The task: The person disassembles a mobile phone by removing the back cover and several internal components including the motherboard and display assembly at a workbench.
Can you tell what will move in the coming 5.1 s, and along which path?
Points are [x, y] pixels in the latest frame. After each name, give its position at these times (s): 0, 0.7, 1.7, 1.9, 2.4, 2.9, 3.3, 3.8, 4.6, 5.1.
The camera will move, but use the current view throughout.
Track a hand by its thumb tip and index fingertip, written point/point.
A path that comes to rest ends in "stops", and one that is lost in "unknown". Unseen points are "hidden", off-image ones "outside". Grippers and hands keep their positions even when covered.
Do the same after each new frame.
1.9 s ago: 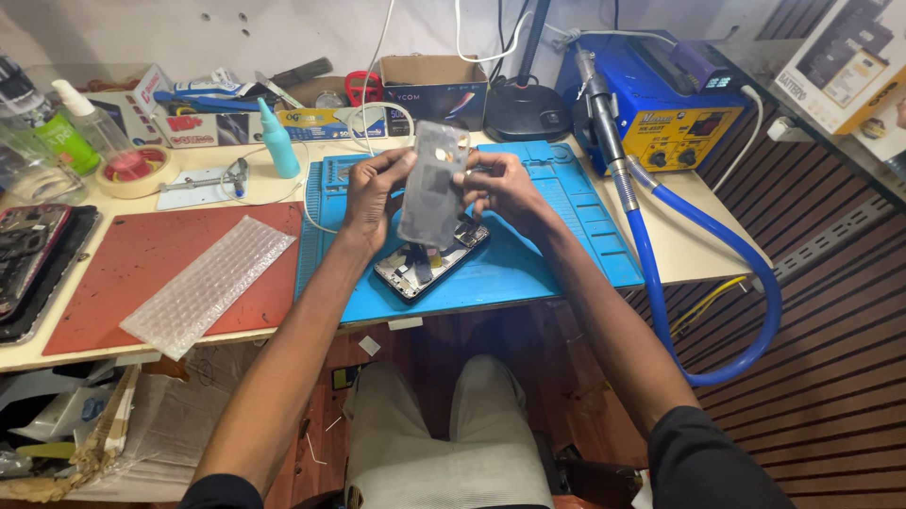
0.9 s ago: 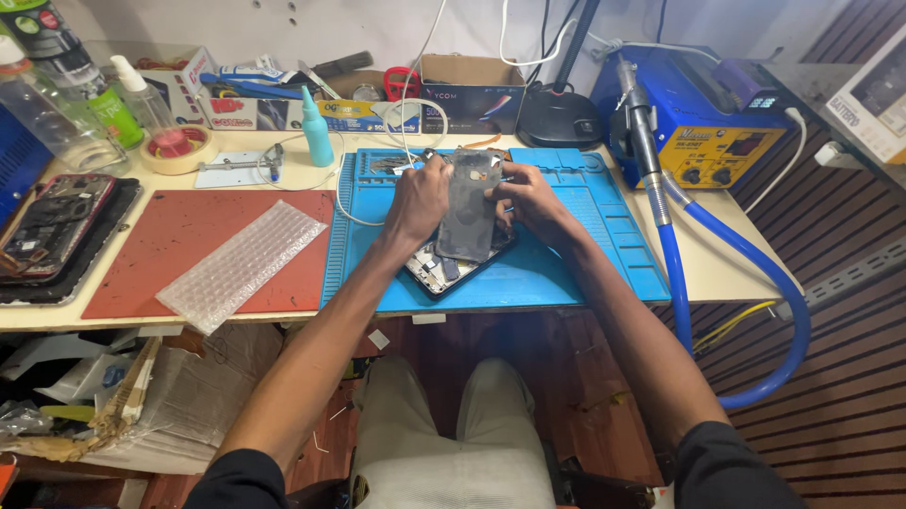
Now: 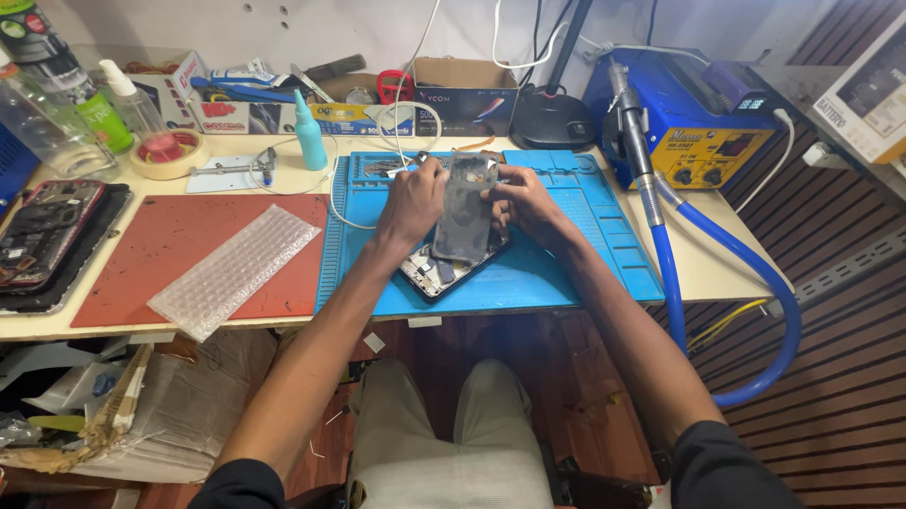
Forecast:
translucent grey phone back cover: [466, 208] [466, 208] [464, 204] [463, 206] [484, 193] [522, 149] [504, 177] [507, 256] [494, 261] [494, 261]
silver phone midframe: [449, 264] [449, 264] [449, 264] [449, 264] [449, 264] [449, 264] [460, 257] [414, 239] [413, 234] [416, 229]
phone motherboard: [492, 233] [492, 233] [492, 233] [492, 233] [492, 233] [492, 233] [490, 232] [441, 209] [440, 208] [441, 202]
dark blue phone case: [432, 300] [432, 300] [432, 300] [432, 300] [432, 300] [432, 300] [429, 291] [395, 279] [402, 279] [407, 275]
black flex cable: [444, 270] [444, 270] [444, 270] [444, 270] [444, 270] [444, 270] [425, 260] [402, 247] [404, 243] [408, 237]
left hand: [447, 172]/[443, 177] [446, 181]/[440, 187] [443, 172]/[442, 175] [444, 171]/[441, 177] [426, 163]/[423, 170] [490, 216]/[451, 223] [487, 270]/[465, 222] [444, 234]/[411, 200] [421, 204]/[414, 197] [431, 190]/[409, 198]
right hand: [490, 192]/[478, 179] [487, 195]/[479, 184] [488, 192]/[475, 179] [483, 194]/[474, 180] [512, 175]/[499, 166] [549, 138]/[537, 137] [520, 155]/[508, 156] [500, 235]/[490, 227] [467, 224]/[458, 201] [462, 210]/[457, 189]

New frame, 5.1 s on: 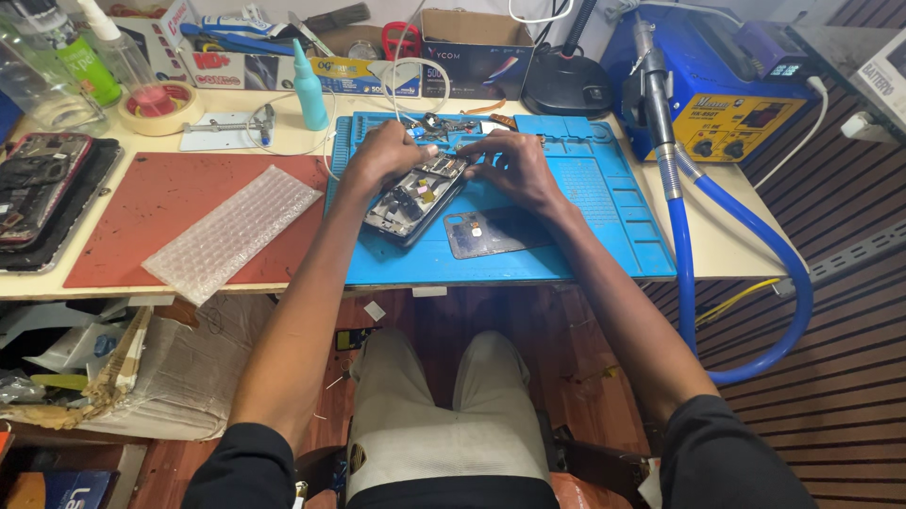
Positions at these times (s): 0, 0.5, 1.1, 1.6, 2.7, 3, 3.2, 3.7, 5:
silver phone midframe: [418, 195] [418, 197] [417, 194] [418, 197] [452, 170] [453, 174] [454, 175] [458, 188] [456, 190]
phone motherboard: [443, 167] [444, 170] [444, 164] [442, 165] [482, 146] [483, 148] [483, 150] [477, 157] [475, 158]
dark blue phone case: [408, 240] [408, 240] [408, 240] [412, 247] [436, 210] [435, 215] [435, 215] [445, 229] [447, 236]
black flex cable: [409, 204] [408, 205] [411, 204] [413, 206] [447, 175] [448, 179] [450, 180] [457, 187] [452, 198]
left hand: [433, 155]/[409, 163] [444, 163]/[412, 170] [424, 168]/[431, 156] [395, 184]/[421, 153] [402, 198]/[434, 152] [393, 183]/[431, 155] [394, 181]/[432, 153] [412, 195]/[434, 173] [461, 181]/[443, 156]
right hand: [466, 176]/[461, 154] [466, 150]/[462, 160] [470, 158]/[464, 160] [464, 155]/[461, 156] [494, 152]/[493, 140] [492, 156]/[493, 142] [495, 157]/[496, 142] [498, 146]/[493, 146] [496, 154]/[494, 143]

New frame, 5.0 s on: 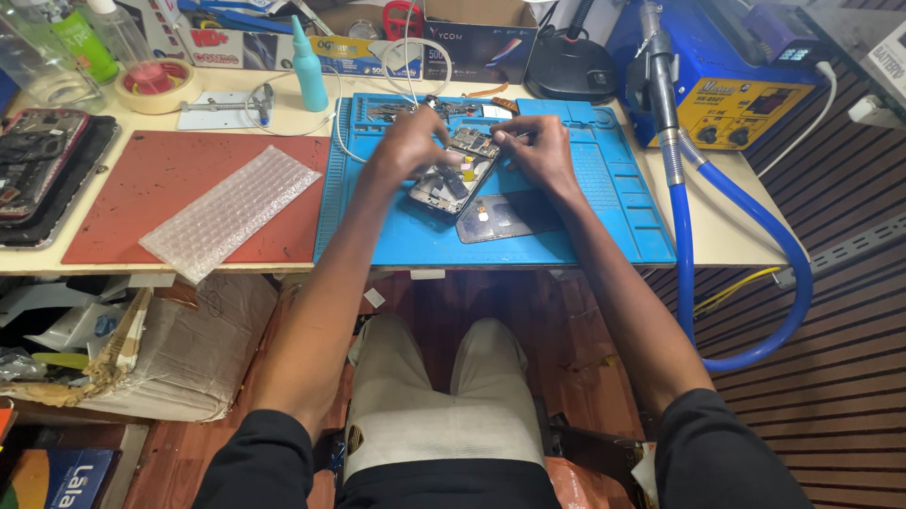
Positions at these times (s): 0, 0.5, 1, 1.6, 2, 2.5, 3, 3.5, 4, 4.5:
silver phone midframe: [456, 171] [453, 173] [447, 175] [460, 157] [452, 156] [454, 147] [446, 145] [447, 143] [444, 135] [441, 131]
phone motherboard: [476, 141] [472, 145] [460, 146] [469, 145] [475, 144] [470, 117] [463, 110] [467, 106] [462, 99] [456, 94]
black flex cable: [452, 181] [449, 183] [453, 184] [463, 165] [460, 160] [457, 154] [451, 152] [469, 157] [485, 142] hidden
left hand: [461, 165]/[443, 139] [426, 175]/[433, 156] [428, 165]/[438, 151] [445, 124]/[436, 143] [450, 138]/[446, 142] [454, 100]/[468, 112] [454, 92]/[471, 98] [450, 98]/[468, 94] [443, 91]/[458, 90] [436, 82]/[457, 84]
right hand: [497, 136]/[495, 125] [488, 143]/[487, 133] [436, 236]/[448, 102] [459, 201]/[466, 88] [470, 184]/[475, 83] [485, 127]/[483, 110] [471, 138]/[461, 120] [481, 140]/[491, 126] [499, 138]/[502, 132] [496, 182]/[499, 157]

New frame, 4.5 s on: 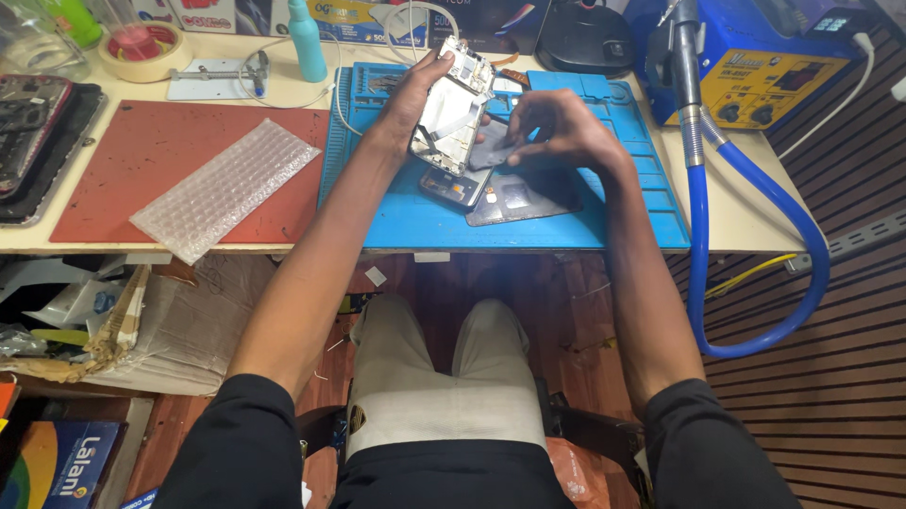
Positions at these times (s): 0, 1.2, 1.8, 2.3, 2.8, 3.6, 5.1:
long grey flex cable: [454, 126] [469, 139] [520, 135] hidden hidden hidden hidden
left hand: [450, 53]/[472, 56] [468, 60]/[487, 51] [464, 58]/[479, 55] [463, 59]/[482, 48] [467, 67]/[484, 68] stops
right hand: [511, 164]/[515, 137] [494, 109]/[508, 88] [560, 88]/[555, 84] [481, 133]/[480, 118] [479, 137]/[485, 126] [499, 128]/[498, 118] [473, 152]/[474, 143]

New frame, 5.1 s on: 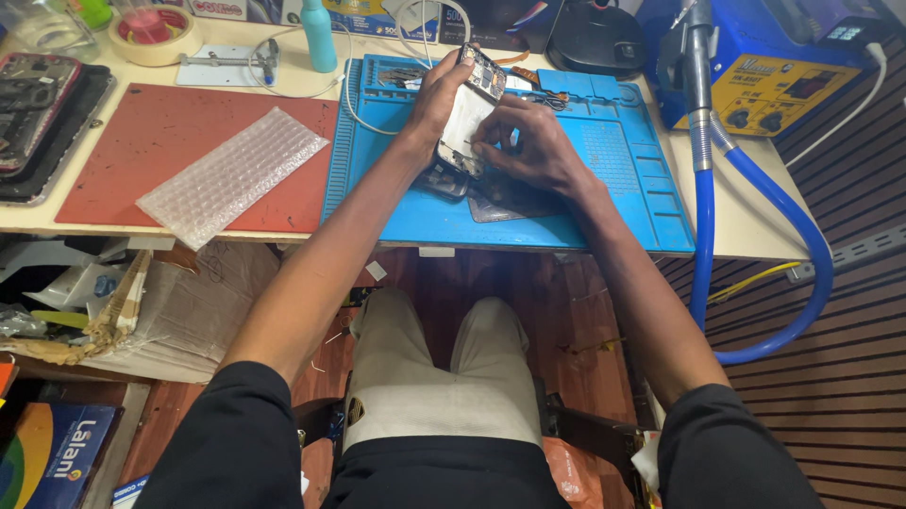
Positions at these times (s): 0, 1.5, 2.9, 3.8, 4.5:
silver phone midframe: [470, 112] [476, 114] [479, 98] [532, 130] [600, 158]
phone motherboard: [486, 75] [553, 62] hidden hidden hidden
black phone display panel: [443, 178] [443, 178] [443, 178] [443, 178] [448, 153]
dark blue phone case: [443, 187] [443, 187] [443, 187] [443, 187] [457, 154]
left hand: [469, 61]/[480, 54] [471, 50]/[514, 87] [451, 31]/[478, 31] [448, 76]/[439, 74] [437, 104]/[460, 94]
right hand: [479, 148]/[480, 139] [583, 58]/[572, 53] [506, 130]/[505, 63] [566, 111]/[555, 107] [499, 135]/[492, 116]

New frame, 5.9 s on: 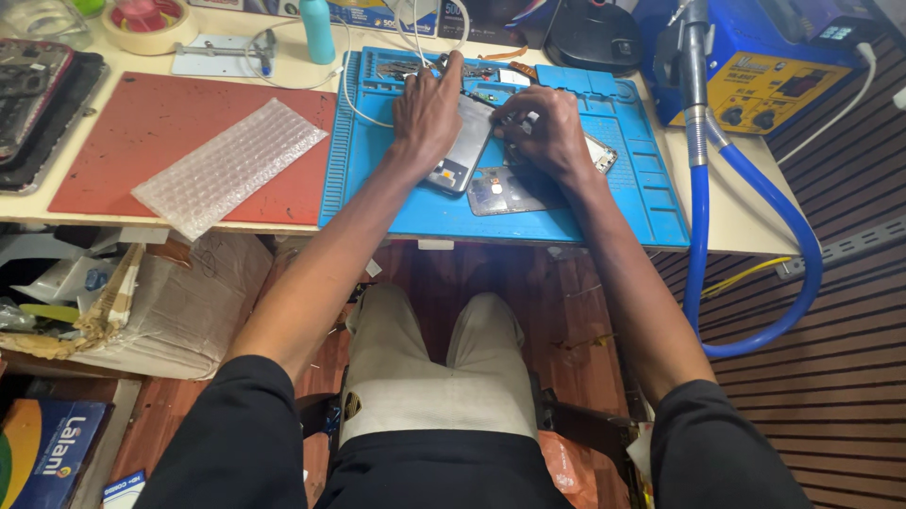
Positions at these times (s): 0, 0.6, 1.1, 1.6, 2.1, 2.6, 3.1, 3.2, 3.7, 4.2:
black phone display panel: [460, 146] [491, 101] [508, 88] hidden hidden hidden hidden hidden [492, 91] [499, 87]
dark blue phone case: [460, 148] [495, 104] [520, 86] [506, 103] [511, 91] [519, 86] [531, 79] [541, 74] [561, 49] [581, 51]
left hand: [440, 103]/[451, 58] [459, 83]/[452, 67] [448, 75]/[453, 65] [410, 56]/[426, 53] [427, 40]/[483, 56] [430, 39]/[484, 60] [444, 43]/[486, 65] [446, 44]/[484, 62] [443, 56]/[473, 64] [437, 52]/[471, 39]
right hand: [497, 131]/[496, 118] [518, 89]/[498, 76] [537, 101]/[503, 66] [514, 148]/[485, 106] [496, 155]/[488, 91] [506, 129]/[504, 74] [507, 132]/[508, 71] [514, 121]/[514, 68] [532, 106]/[549, 37] [602, 60]/[565, 61]

